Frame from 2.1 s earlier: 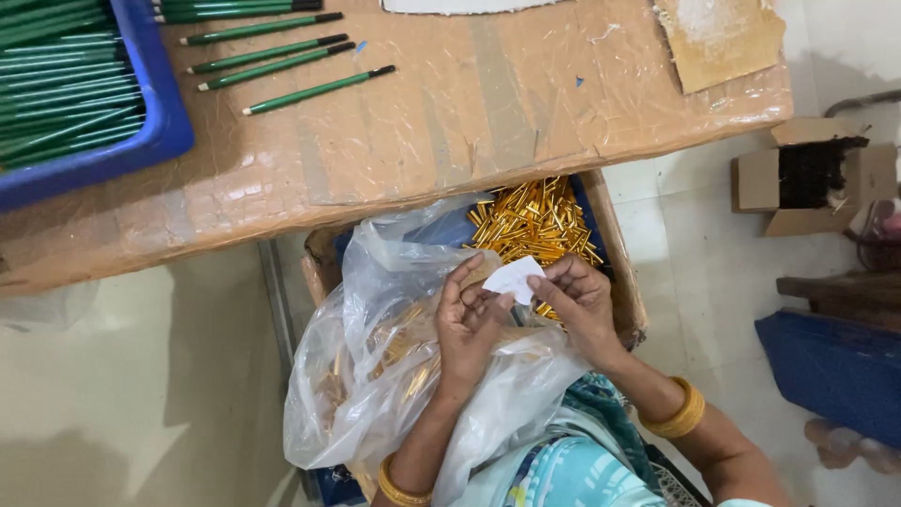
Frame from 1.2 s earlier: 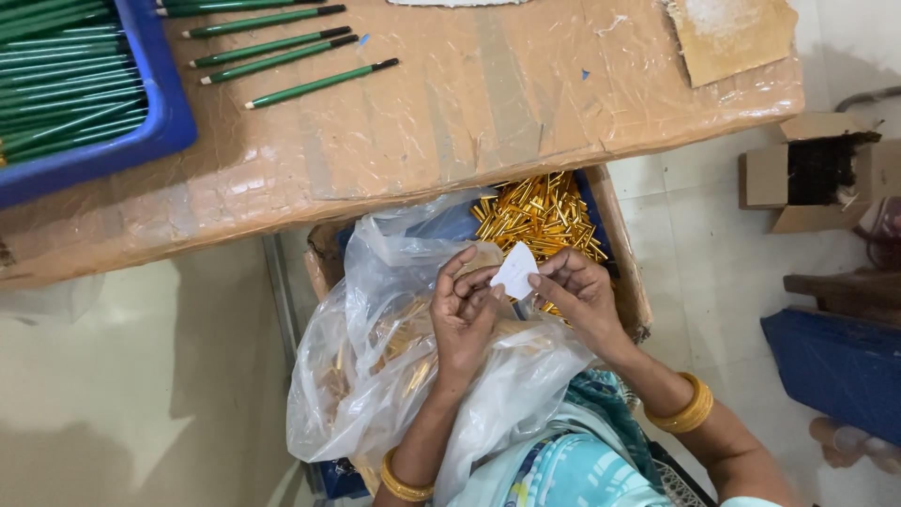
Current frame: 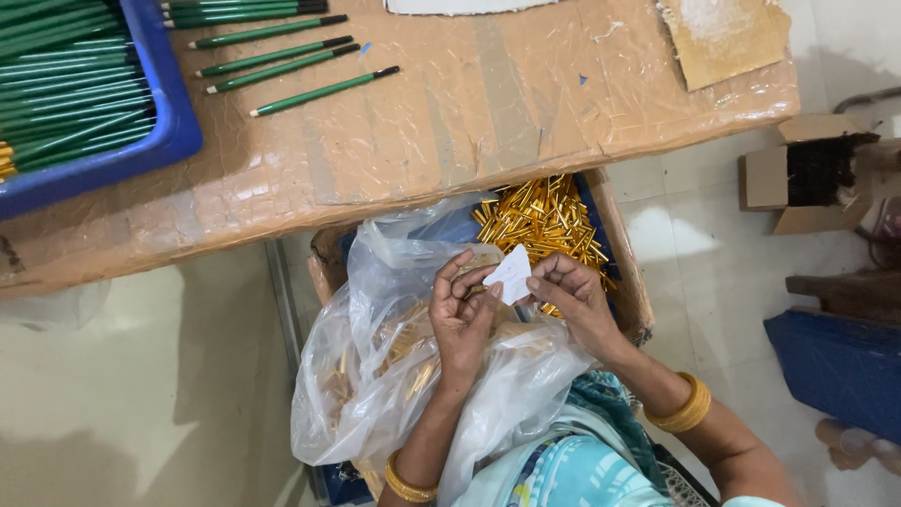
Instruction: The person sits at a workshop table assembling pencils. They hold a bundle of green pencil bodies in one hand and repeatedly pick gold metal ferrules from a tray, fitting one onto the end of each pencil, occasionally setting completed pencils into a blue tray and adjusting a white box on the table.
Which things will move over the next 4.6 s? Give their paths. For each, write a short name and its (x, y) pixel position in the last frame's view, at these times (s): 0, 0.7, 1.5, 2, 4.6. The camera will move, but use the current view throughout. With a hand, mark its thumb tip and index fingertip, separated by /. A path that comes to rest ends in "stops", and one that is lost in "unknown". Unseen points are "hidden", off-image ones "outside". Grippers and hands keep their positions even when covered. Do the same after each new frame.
clear plastic bag: (404, 352) (404, 352) (404, 352) (423, 342) hidden
pile of gold ferrules: (541, 223) (541, 223) (541, 223) (541, 223) (567, 253)
left hand: (496, 289)/(468, 253) (497, 289)/(468, 253) (497, 291)/(469, 255) (455, 352)/(437, 333) unknown
right hand: (534, 281)/(532, 282) (534, 285)/(529, 279) (534, 285)/(524, 280) (544, 280)/(539, 282) (553, 294)/(508, 268)

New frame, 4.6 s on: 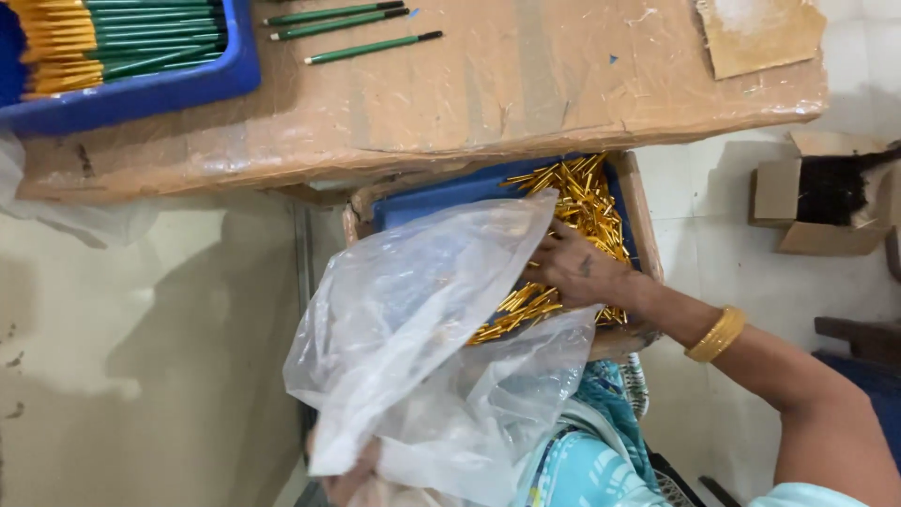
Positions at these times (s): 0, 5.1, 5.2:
clear plastic bag: hidden (131, 270) (109, 219)
pile of gold ferrules: (566, 246) (522, 260) (522, 260)
right hand: (551, 288)/(511, 259) (251, 300)/(208, 284) (207, 271)/(158, 256)

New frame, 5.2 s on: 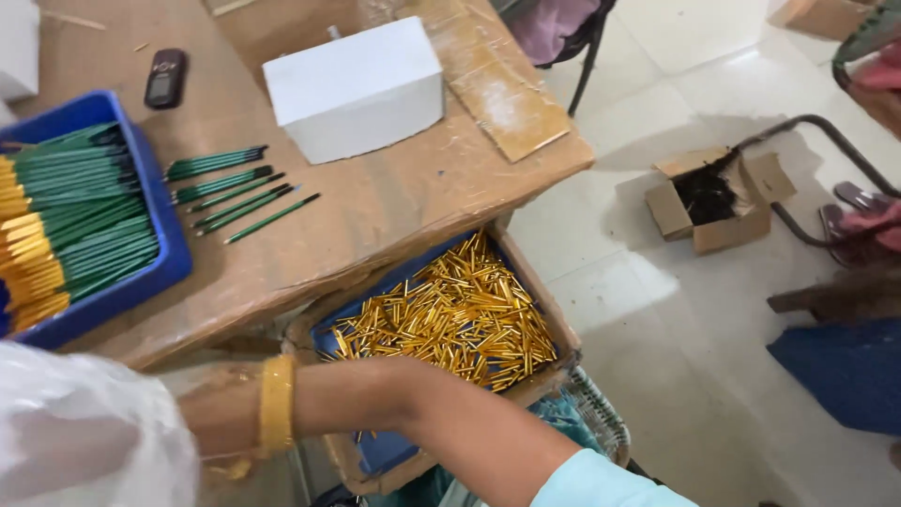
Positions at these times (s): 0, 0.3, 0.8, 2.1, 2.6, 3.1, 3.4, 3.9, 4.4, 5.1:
clear plastic bag: (85, 430) (60, 309) outside hidden hidden hidden hidden hidden hidden hidden
large open cardboard box of pencils: (303, 25) (303, 25) (303, 25) (303, 25) (303, 25) (253, 19) outside outside outside outside
right hand: (172, 450)/(125, 449) (78, 350)/(41, 345) (110, 149)/(85, 139) unknown

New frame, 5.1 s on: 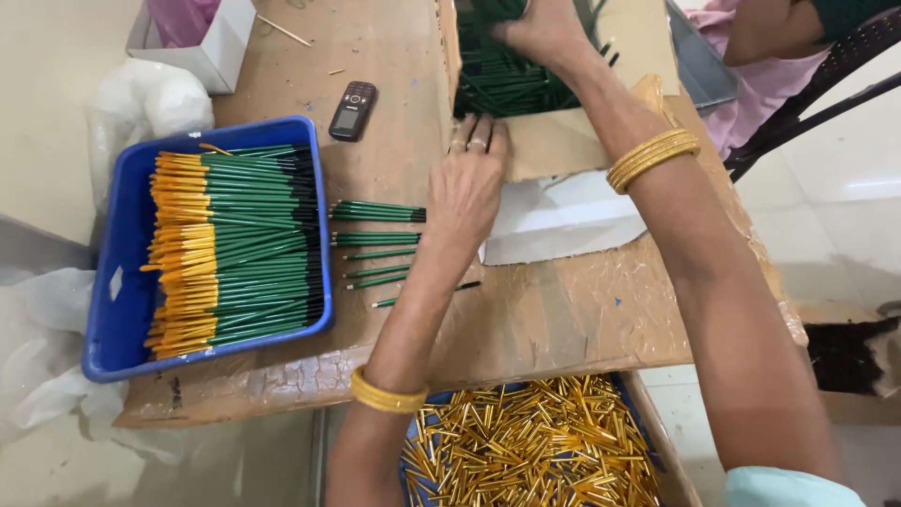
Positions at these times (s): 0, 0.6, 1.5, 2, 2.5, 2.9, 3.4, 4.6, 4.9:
pile of gold ferrules: (532, 446) (532, 446) (532, 446) (544, 418) (564, 417) (577, 430) (571, 407) (588, 404) (567, 403)
large open cardboard box of pencils: (542, 68) (519, 96) hidden hidden hidden (493, 102) (493, 102) hidden hidden
bundle of green pencils: (528, 31) (488, 190) (420, 463) outside outside outside (437, 497) (445, 459) (489, 461)
left hand: (485, 158)/(495, 119) (482, 193)/(495, 143) (451, 463)/(443, 441) outside outside outside/(447, 487) (460, 494)/(443, 464) (463, 455)/(460, 442) (510, 467)/(507, 452)

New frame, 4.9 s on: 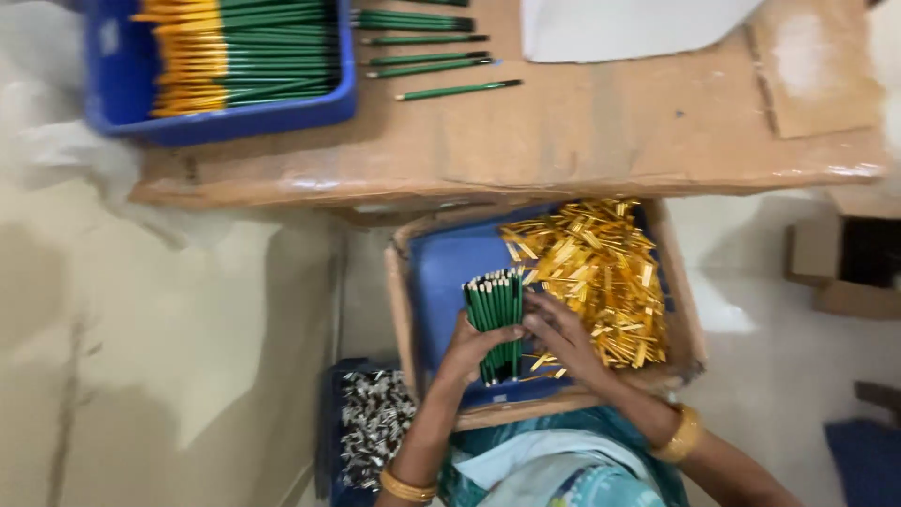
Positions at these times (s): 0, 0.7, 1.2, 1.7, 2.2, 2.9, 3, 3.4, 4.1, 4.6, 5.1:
bundle of green pencils: (497, 321) (500, 322) (498, 327) (495, 329) (500, 344) (496, 351) (496, 351) (487, 344) (496, 353) (492, 351) (483, 354)
bundle of green pencils: hidden (540, 389) (549, 303) (539, 379) (553, 318) (542, 338) (544, 334) (536, 356) (547, 334) (538, 382) (555, 372)
left hand: (519, 329)/(516, 315) (520, 323)/(518, 312) (525, 332)/(521, 317) (519, 326)/(517, 314) (526, 346)/(524, 333) (522, 350)/(521, 337) (521, 348)/(521, 336) (508, 337)/(506, 326) (518, 353)/(514, 322) (506, 369)/(513, 337) (512, 367)/(520, 327)
right hand: (529, 321)/(524, 296) (543, 358)/(526, 341) (522, 317)/(525, 316) (537, 360)/(524, 344) (517, 329)/(519, 322) (518, 338)/(520, 325) (520, 335)/(522, 324) (533, 357)/(523, 331) (526, 335)/(521, 322) (545, 383)/(518, 357) (541, 358)/(534, 342)

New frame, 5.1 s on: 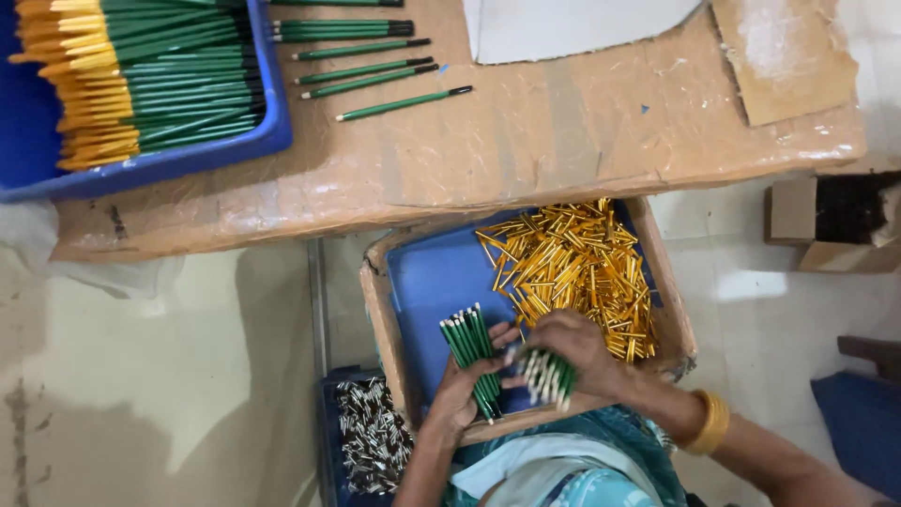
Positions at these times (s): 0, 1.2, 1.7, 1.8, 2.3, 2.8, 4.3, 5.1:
bundle of green pencils: (473, 356) (488, 350) (487, 349) (485, 345) (482, 352) (481, 347) (503, 327) (502, 344)
bundle of green pencils: (546, 375) (538, 379) (548, 380) (568, 321) (539, 334) (528, 389) (612, 170) (543, 313)
left hand: (503, 369)/(510, 325) (504, 363)/(515, 328) (508, 363)/(518, 323) (510, 359)/(513, 314) (500, 356)/(510, 318) (503, 371)/(511, 333) (521, 333)/(520, 299) (522, 352)/(521, 326)
right hand: (532, 360)/(524, 345) (539, 381)/(515, 364) (535, 356)/(524, 343) (532, 339)/(532, 327) (520, 343)/(513, 324) (525, 375)/(512, 358) (555, 230)/(555, 199) (525, 332)/(522, 315)

